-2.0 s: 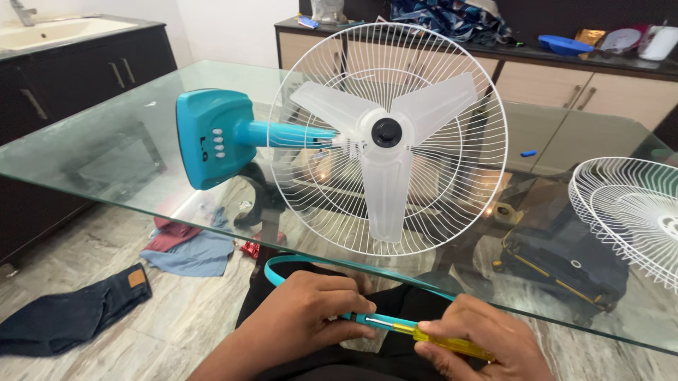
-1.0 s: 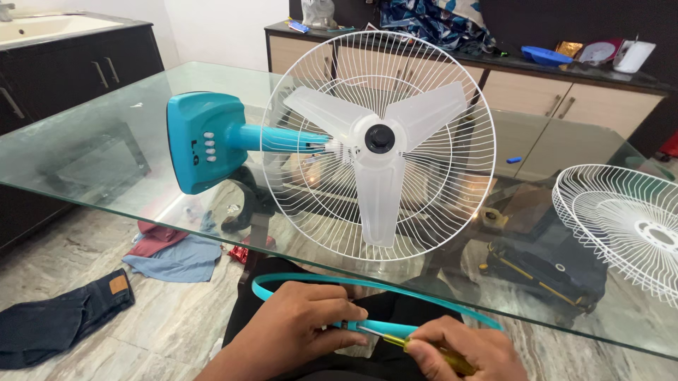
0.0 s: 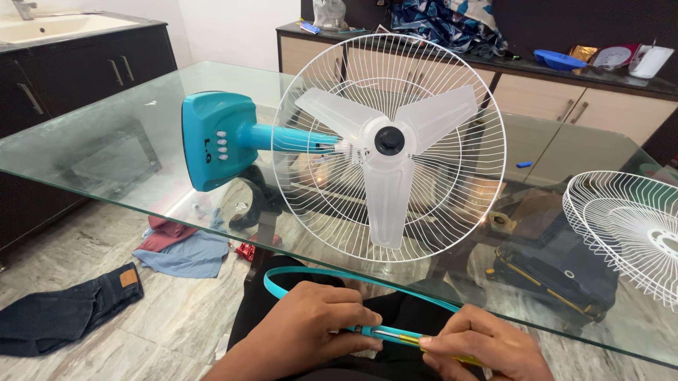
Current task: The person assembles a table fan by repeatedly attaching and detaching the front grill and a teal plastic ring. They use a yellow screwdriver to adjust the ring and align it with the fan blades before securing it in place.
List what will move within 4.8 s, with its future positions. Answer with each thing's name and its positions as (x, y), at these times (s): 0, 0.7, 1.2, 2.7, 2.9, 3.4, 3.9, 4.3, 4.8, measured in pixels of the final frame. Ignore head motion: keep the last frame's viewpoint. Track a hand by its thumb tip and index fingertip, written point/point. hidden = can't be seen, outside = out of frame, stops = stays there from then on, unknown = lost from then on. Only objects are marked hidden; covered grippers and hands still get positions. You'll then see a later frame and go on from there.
teal plastic ring: (381, 315) (385, 313) (384, 313) (393, 312) (392, 312) (398, 307) (404, 252) (409, 157) (398, 196)
yellow screwdriver: (432, 347) (431, 346) (437, 347) (445, 348) (446, 344) (455, 341) (538, 272) (527, 268) (527, 268)
left hand: (375, 353)/(375, 324) (380, 356)/(380, 325) (383, 353)/(381, 326) (387, 347)/(385, 319) (389, 344)/(388, 316) (391, 328)/(385, 301) (299, 188)/(300, 181) (241, 144)/(256, 156) (279, 159)/(283, 175)
right hand: (435, 364)/(428, 340) (439, 349)/(435, 334) (436, 355)/(435, 331) (445, 346)/(445, 332) (439, 359)/(441, 335) (453, 347)/(453, 326) (533, 274)/(535, 258) (586, 213)/(523, 207) (526, 166)/(537, 163)

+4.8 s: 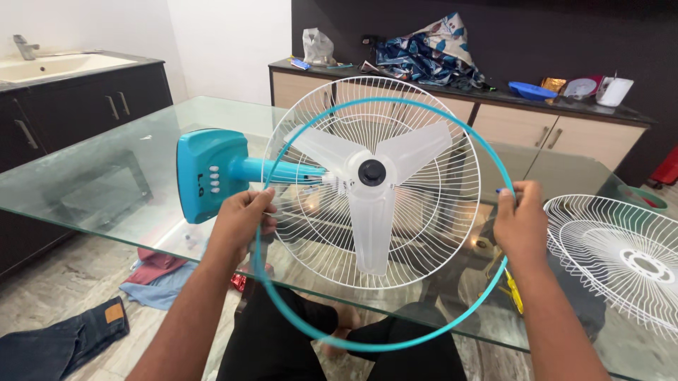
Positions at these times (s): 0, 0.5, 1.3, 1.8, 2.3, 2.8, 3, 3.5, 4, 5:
teal plastic ring: (386, 223) (379, 212) (377, 178) (380, 177) (380, 178) (379, 180) (381, 185) (374, 171) (376, 173) (385, 156)
left hand: (270, 190)/(274, 204) (266, 137)/(264, 143) (278, 116)/(276, 121) (280, 118)/(278, 121) (279, 123)/(277, 126) (280, 129)/(276, 130) (279, 136)/(276, 136) (263, 151)/(260, 150) (266, 176)/(261, 172) (288, 218)/(275, 206)
right hand: (504, 192)/(514, 190) (484, 148)/(488, 123) (467, 112)/(468, 105) (468, 116)/(469, 110) (467, 117)/(468, 108) (471, 124)/(473, 116) (472, 129)/(473, 122) (481, 145)/(484, 133) (484, 170)/(489, 160) (476, 217)/(483, 197)

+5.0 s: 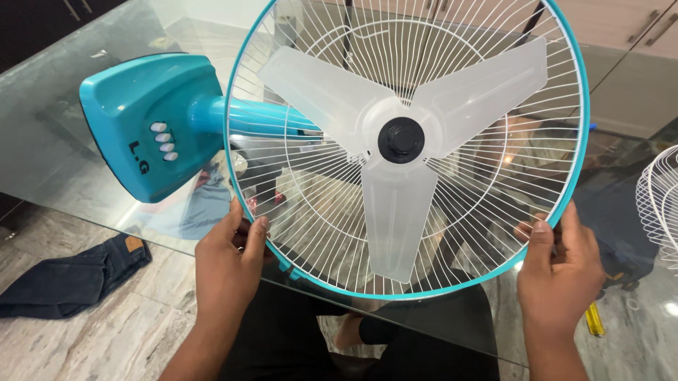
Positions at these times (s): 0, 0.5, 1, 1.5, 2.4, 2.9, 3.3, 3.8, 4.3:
teal plastic ring: (407, 123) (400, 117) (400, 116) (405, 116) (383, 117) (398, 126) (355, 212) (97, 280) (155, 257)
yellow screwdriver: (592, 315) (592, 315) (592, 315) (592, 315) (592, 315) (592, 315) (592, 315) (602, 325) (587, 299)
left hand: (265, 220)/(248, 196) (278, 236)/(247, 197) (289, 246)/(240, 198) (299, 252)/(247, 203) (333, 268)/(314, 258) (310, 282)/(302, 281) (171, 263)/(206, 244) outside outside
right hand: (542, 222)/(561, 191) (511, 243)/(556, 208) (492, 252)/(555, 209) (465, 268)/(546, 243) (452, 272)/(534, 242) (456, 279)/(535, 256) (575, 310)/(581, 295) (581, 309)/(612, 301) (580, 302)/(590, 289)

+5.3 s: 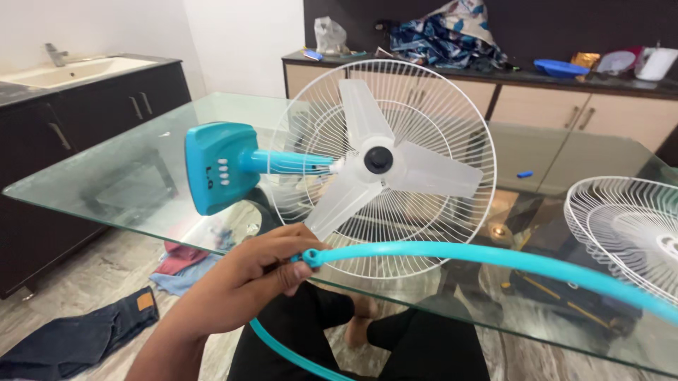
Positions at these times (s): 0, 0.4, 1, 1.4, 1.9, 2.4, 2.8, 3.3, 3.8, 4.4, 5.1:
teal plastic ring: (466, 307) (474, 310) (397, 318) (414, 323) (407, 324) (393, 328) (386, 326) (385, 324) (386, 325) (382, 323) (375, 320)
yellow screwdriver: hidden hidden (405, 312) (396, 315) (397, 320) (406, 326) (414, 331) (424, 332) stops
left hand: (308, 271)/(325, 263) (305, 260)/(319, 244) (323, 303)/(341, 285) (331, 310)/(346, 291) (331, 313)/(348, 293) (334, 322)/(353, 305) (339, 325)/(360, 307) (347, 328)/(366, 308) (345, 332)/(365, 311) (344, 329)/(370, 310) (349, 327)/(369, 306)
right hand: (564, 293)/(566, 285) (545, 326)/(552, 302) (417, 318)/(415, 305) (398, 324)/(401, 306) (406, 330)/(407, 311) (416, 331)/(407, 319) (423, 337)/(416, 327) (420, 347)/(418, 325) (418, 354)/(420, 327) (424, 352)/(423, 326) (424, 340)/(415, 326)

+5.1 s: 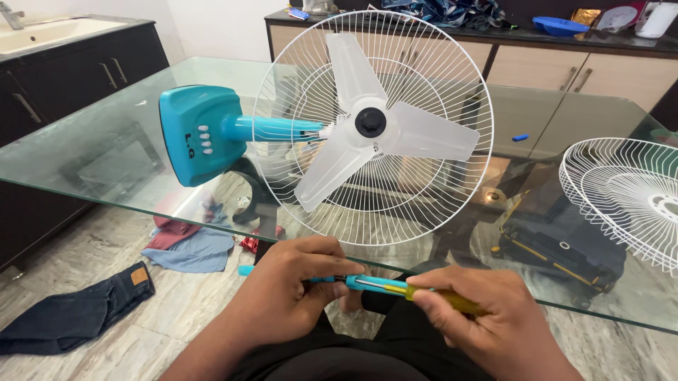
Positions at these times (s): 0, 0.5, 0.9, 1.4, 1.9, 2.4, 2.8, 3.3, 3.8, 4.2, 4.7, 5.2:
teal plastic ring: (371, 285) (367, 280) (377, 276) (358, 225) (385, 180) (378, 144) (375, 135) stops
yellow screwdriver: (422, 294) (507, 234) (527, 243) (534, 230) stops
left hand: (344, 293)/(364, 271) (352, 293)/(361, 267) (339, 279)/(346, 253) (211, 164)/(224, 156) (249, 141)/(256, 144) (271, 64)/(270, 69) (273, 56)/(272, 62) (274, 61)/(273, 67) (275, 63)/(274, 68) (272, 67)/(271, 74) (269, 79)/(268, 79) (261, 104)/(258, 103)
right hand: (421, 301)/(411, 287) (523, 246)/(512, 231) (521, 250)/(536, 230) (500, 256)/(500, 232) (521, 111)/(522, 107) (489, 47)/(491, 36) (474, 50)/(476, 37) (474, 55)/(474, 45) (474, 55)/(474, 46) (477, 54)/(475, 47) (480, 59)/(478, 55) (496, 87)/(493, 81)

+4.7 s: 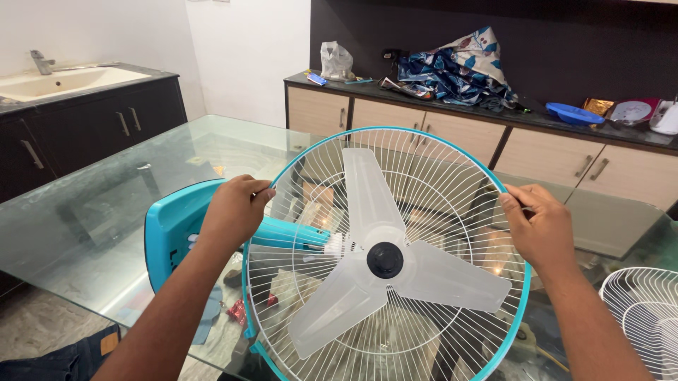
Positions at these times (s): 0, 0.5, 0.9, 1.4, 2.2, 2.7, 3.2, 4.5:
teal plastic ring: (387, 267) (385, 268) (386, 262) (391, 245) (396, 233) (397, 232) (394, 245) (396, 255)
left hand: (271, 191)/(272, 187) (259, 217)/(257, 212) (251, 239)/(248, 235) (256, 287)/(250, 284) (278, 313)/(272, 290) (292, 338)/(270, 289) (300, 354)/(278, 322) (294, 341)/(290, 337)
right hand: (503, 196)/(502, 189) (522, 229)/(517, 218) (525, 271)/(525, 254) (517, 326)/(524, 294) (450, 373)/(483, 339) (437, 379)/(480, 348) outside/(482, 357) outside/(459, 356)

